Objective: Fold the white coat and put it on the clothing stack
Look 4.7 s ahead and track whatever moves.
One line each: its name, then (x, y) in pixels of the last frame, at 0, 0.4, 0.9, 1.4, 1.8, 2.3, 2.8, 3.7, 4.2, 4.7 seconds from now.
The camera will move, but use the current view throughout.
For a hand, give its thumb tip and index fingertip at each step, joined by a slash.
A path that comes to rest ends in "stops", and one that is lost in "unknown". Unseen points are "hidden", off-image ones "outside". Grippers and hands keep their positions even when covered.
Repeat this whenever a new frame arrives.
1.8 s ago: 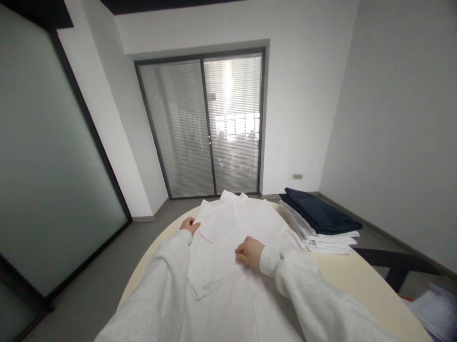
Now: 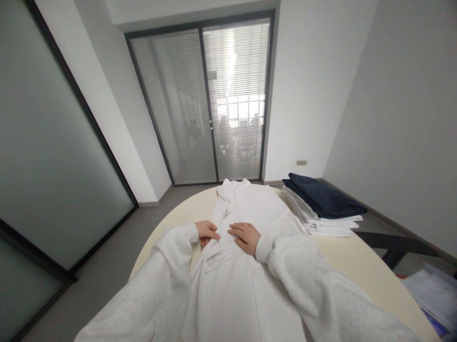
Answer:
left hand: (222, 239)/(214, 237) (224, 244)/(233, 242) (218, 270)/(211, 264) (236, 282)/(247, 280) (233, 297)/(258, 299) (225, 232)/(226, 222) (231, 240)/(232, 226) (222, 234)/(229, 223) (249, 282)/(257, 256) (251, 293)/(258, 260)
right hand: (237, 241)/(228, 232) (238, 239)/(227, 225) (237, 238)/(228, 232) (236, 233)/(233, 233) (233, 238)/(228, 231) (232, 238)/(228, 225) (234, 237)/(229, 237) (244, 238)/(242, 238) (248, 236)/(238, 225) (239, 236)/(235, 223)

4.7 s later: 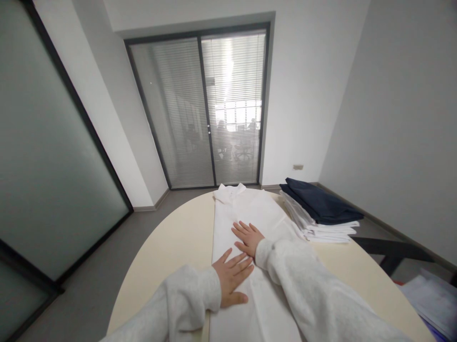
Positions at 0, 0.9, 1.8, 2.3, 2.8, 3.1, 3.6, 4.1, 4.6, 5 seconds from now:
white coat: (242, 260) (239, 250) (239, 254) (236, 257) (235, 254) (236, 254) (239, 251) (240, 256) stops
left hand: (248, 306)/(255, 269) (232, 211)/(231, 204) (227, 212)/(227, 204) (227, 216)/(232, 209) (217, 213)/(223, 209) (217, 214)/(223, 211) (215, 209)/(216, 204) (212, 207)/(213, 205) (208, 205)/(210, 203) (215, 210)/(211, 205)
right hand: (236, 244)/(231, 230) (233, 251)/(229, 235) (236, 267)/(226, 242) unknown

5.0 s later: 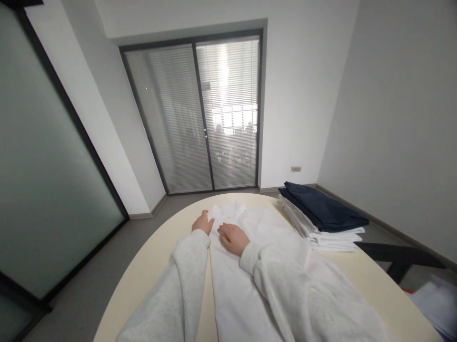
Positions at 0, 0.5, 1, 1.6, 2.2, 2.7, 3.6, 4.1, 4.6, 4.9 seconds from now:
left hand: (212, 218)/(207, 212) (215, 216)/(216, 214) (225, 228)/(225, 223) (223, 226)/(223, 218) (233, 233)/(232, 222) (232, 232)/(230, 222) unknown
right hand: (222, 238)/(216, 232) (217, 237)/(217, 223) (224, 227)/(224, 222) (230, 249)/(226, 232) (244, 224)/(245, 215) (265, 215)/(266, 213) (245, 230)/(247, 220) (263, 245)/(258, 242) (242, 242)/(244, 238) (263, 263)/(264, 253)

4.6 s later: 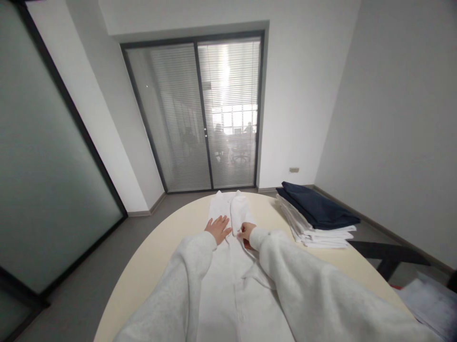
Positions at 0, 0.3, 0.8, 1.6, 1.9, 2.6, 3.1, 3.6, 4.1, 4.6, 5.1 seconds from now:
white coat: (237, 263) (237, 264) (236, 264) (231, 259) (232, 260) (229, 261) stops
left hand: (231, 229)/(229, 220) (230, 229)/(229, 219) (227, 223)/(223, 219) (222, 232)/(218, 220) unknown
right hand: (239, 238)/(241, 234) (258, 258)/(260, 249) (254, 250)/(250, 245) (254, 249)/(254, 243) (269, 254)/(267, 249) (242, 252)/(240, 242) (244, 320)/(219, 266) (245, 326)/(248, 312) (256, 336)/(254, 321) outside/(235, 328) (234, 258)/(233, 235)

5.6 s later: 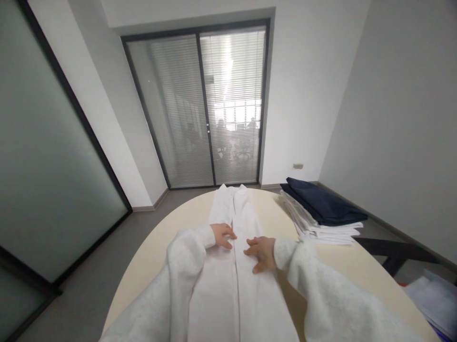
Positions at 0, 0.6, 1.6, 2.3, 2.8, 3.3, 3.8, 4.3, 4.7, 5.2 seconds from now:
left hand: (230, 249)/(236, 239) (236, 221)/(236, 225) (231, 217)/(233, 214) (236, 220)/(239, 220) (237, 223)/(234, 213) (233, 225)/(224, 231) (232, 228)/(229, 233) (237, 228)/(232, 231) (243, 230)/(243, 220) (246, 233)/(242, 232)
right hand: (256, 276)/(245, 253) (238, 254)/(239, 246) (237, 255)/(233, 247) (239, 244)/(237, 243) (238, 258)/(230, 256) (242, 248)/(236, 249) (238, 252)/(233, 247) (238, 255)/(235, 254) (244, 228)/(241, 218) (249, 209)/(248, 207)

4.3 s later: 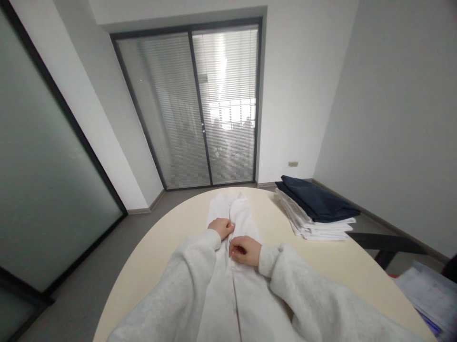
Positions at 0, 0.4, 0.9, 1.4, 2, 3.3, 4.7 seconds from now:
left hand: (233, 227)/(228, 231) (239, 230)/(239, 220) (241, 233)/(238, 232) (240, 229)/(240, 226) (224, 219)/(222, 211) unknown
right hand: (233, 255)/(231, 255) (240, 228)/(237, 218) (244, 208)/(243, 206) (239, 209)/(239, 203) (237, 216)/(238, 205) (252, 205)/(250, 205) unknown

